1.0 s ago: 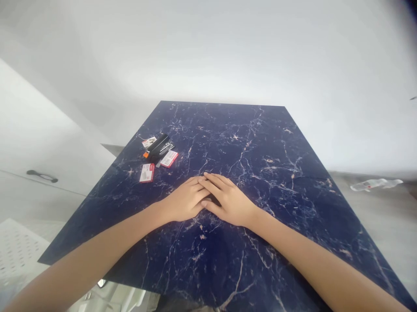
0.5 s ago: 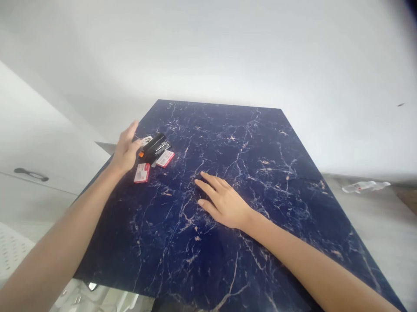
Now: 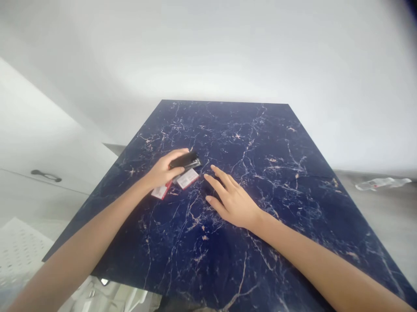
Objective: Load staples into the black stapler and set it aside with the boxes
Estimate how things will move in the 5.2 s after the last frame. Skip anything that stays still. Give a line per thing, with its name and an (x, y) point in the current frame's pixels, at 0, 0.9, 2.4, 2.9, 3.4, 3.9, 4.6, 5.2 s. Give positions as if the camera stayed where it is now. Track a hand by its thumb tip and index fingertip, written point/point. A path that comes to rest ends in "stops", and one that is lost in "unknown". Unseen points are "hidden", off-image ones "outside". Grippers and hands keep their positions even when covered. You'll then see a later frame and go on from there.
black stapler with orange button: (184, 161) (202, 176) stops
red and white staple box: (161, 190) (172, 204) stops
red and white staple box: (188, 179) (203, 219) stops
left hand: (184, 168)/(190, 152) (193, 184)/(189, 186) (205, 196)/(206, 198) (199, 191)/(203, 191) (191, 175)/(196, 167) (195, 178)/(197, 170) stops
right hand: (210, 197)/(206, 177) (214, 195)/(210, 197) (212, 203)/(212, 200) (228, 187)/(230, 185) (218, 186)/(218, 177) (237, 176)/(233, 177) (238, 172)/(239, 170) (234, 170)/(229, 174)

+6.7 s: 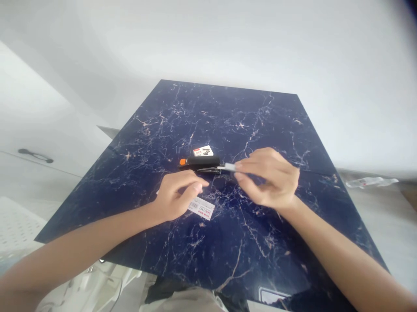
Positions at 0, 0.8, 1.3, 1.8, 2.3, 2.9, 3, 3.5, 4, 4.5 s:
black stapler with orange button: (201, 163) (201, 163) (201, 163) (201, 163) (200, 164) (220, 175) (223, 178) stops
red and white staple box: (202, 208) (202, 208) (202, 208) (202, 208) (202, 208) (202, 208) (202, 208) (203, 192) (206, 190) (201, 182)
left hand: (201, 186)/(210, 189) (212, 225)/(216, 221) (213, 225)/(215, 222) (191, 168)/(191, 162) (195, 170)/(193, 166) (200, 178)/(211, 169) (203, 194)/(212, 185) (206, 196)/(210, 176) (197, 196)/(210, 187) (205, 188)/(194, 181)
right hand: (236, 174)/(232, 172) (233, 170)/(227, 170) (233, 170)/(227, 170) (238, 174)/(240, 177) (221, 192)/(220, 191) (231, 172)/(237, 179) (230, 171)/(237, 179) (227, 172)/(237, 178) (221, 181)/(224, 155) (221, 179)/(222, 156)

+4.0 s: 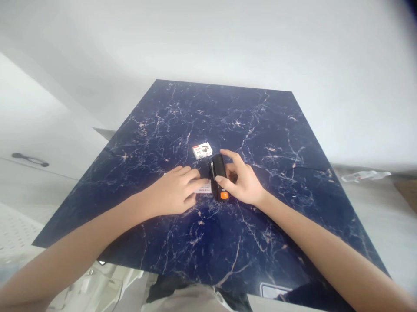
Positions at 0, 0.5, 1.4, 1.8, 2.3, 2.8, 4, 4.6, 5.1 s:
red and white staple box: (167, 187) (167, 187) (167, 187) (167, 187) (167, 187) (174, 187) (207, 187) stops
red and white staple box: (203, 188) (199, 181) (208, 200) (207, 194) (207, 192) (307, 173) stops
small white box with stapler picture: (203, 150) (203, 150) (203, 150) (203, 150) (203, 150) (203, 150) (203, 150) (209, 155) (208, 157)
left hand: (195, 195)/(208, 185) (202, 186)/(192, 179) (210, 211)/(210, 196) (207, 203)/(206, 192) (206, 202)/(208, 190) (182, 194)/(183, 184) (206, 205)/(206, 187) (201, 168)/(207, 157) (206, 177)/(211, 163)

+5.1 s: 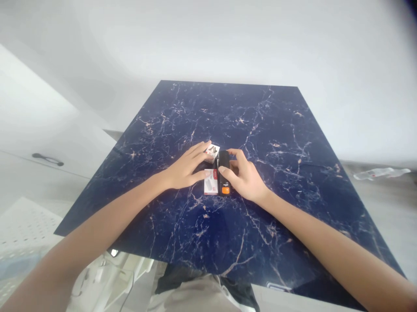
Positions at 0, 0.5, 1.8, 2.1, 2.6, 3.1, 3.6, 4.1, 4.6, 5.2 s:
black stapler with orange button: (224, 171) (224, 172) (334, 146) (332, 146) (335, 149) stops
red and white staple box: (211, 181) (211, 180) (315, 156) stops
small white box with stapler picture: (212, 153) (211, 160) (313, 141) (305, 143) stops
left hand: (210, 172)/(215, 158) (207, 171)/(215, 159) (326, 169)/(329, 132) (308, 161)/(311, 138) (219, 174)/(225, 162) (217, 177)/(225, 171) stops
right hand: (220, 168)/(225, 156) (220, 169)/(224, 155) (326, 150)/(325, 154) (339, 142)/(330, 147) (226, 176)/(225, 153) (213, 178)/(210, 156) stops

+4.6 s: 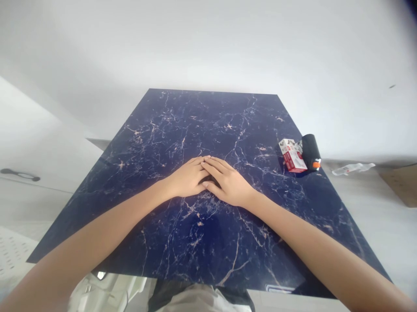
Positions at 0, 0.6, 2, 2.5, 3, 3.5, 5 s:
black stapler with orange button: (311, 152) (311, 152) (311, 148) (265, 145) (156, 145) (156, 146) (143, 134)
red and white staple box: (296, 160) (296, 160) (297, 160) (254, 156) (150, 162) (150, 155) hidden
red and white staple box: (295, 169) (295, 169) (296, 169) (253, 164) (152, 170) (151, 167) hidden
small white box with stapler picture: (287, 146) (287, 146) (287, 146) (248, 142) (149, 143) (148, 141) (137, 121)
left hand: (209, 183)/(217, 174) (209, 182)/(216, 175) (213, 181)/(218, 168) (182, 156)/(189, 153) (149, 139)/(157, 135) (161, 163)/(159, 134) (156, 151)/(155, 144)
right hand: (205, 184)/(201, 163) (205, 184)/(201, 164) (299, 154)/(312, 143) (260, 150)/(269, 141) (155, 149)/(166, 136) (170, 132)/(164, 136) (174, 145)/(168, 146)

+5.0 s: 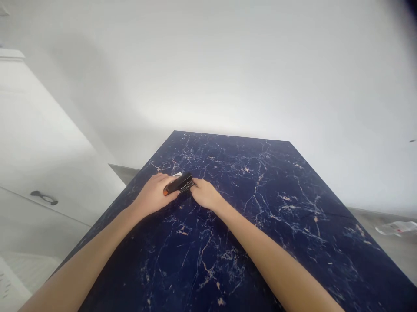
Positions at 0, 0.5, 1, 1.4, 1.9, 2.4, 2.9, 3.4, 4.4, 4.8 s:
red and white staple box: hidden (157, 184) (183, 196) (180, 196) (179, 196) (183, 196) (183, 196) (183, 196) (186, 190) (180, 192)
red and white staple box: hidden (163, 186) (162, 185) (162, 185) (162, 184) (184, 183) (171, 182) (160, 180) (158, 193) (158, 193)
left hand: (178, 191)/(178, 183) (160, 187)/(163, 179) (184, 196)/(186, 191) (168, 180)/(174, 175) (166, 183)/(171, 176) (180, 189)/(181, 184) (172, 181)/(175, 173) (157, 171)/(163, 172) (186, 193)/(189, 187) (159, 172)/(163, 163)
right hand: (195, 185)/(189, 186) (186, 188)/(182, 179) (188, 182)/(183, 183) (186, 191)/(181, 189) (185, 191)/(181, 191) (189, 182)/(182, 181) (187, 182)/(183, 178) (195, 175)/(191, 173) (209, 172)/(202, 176) (217, 188)/(228, 202)

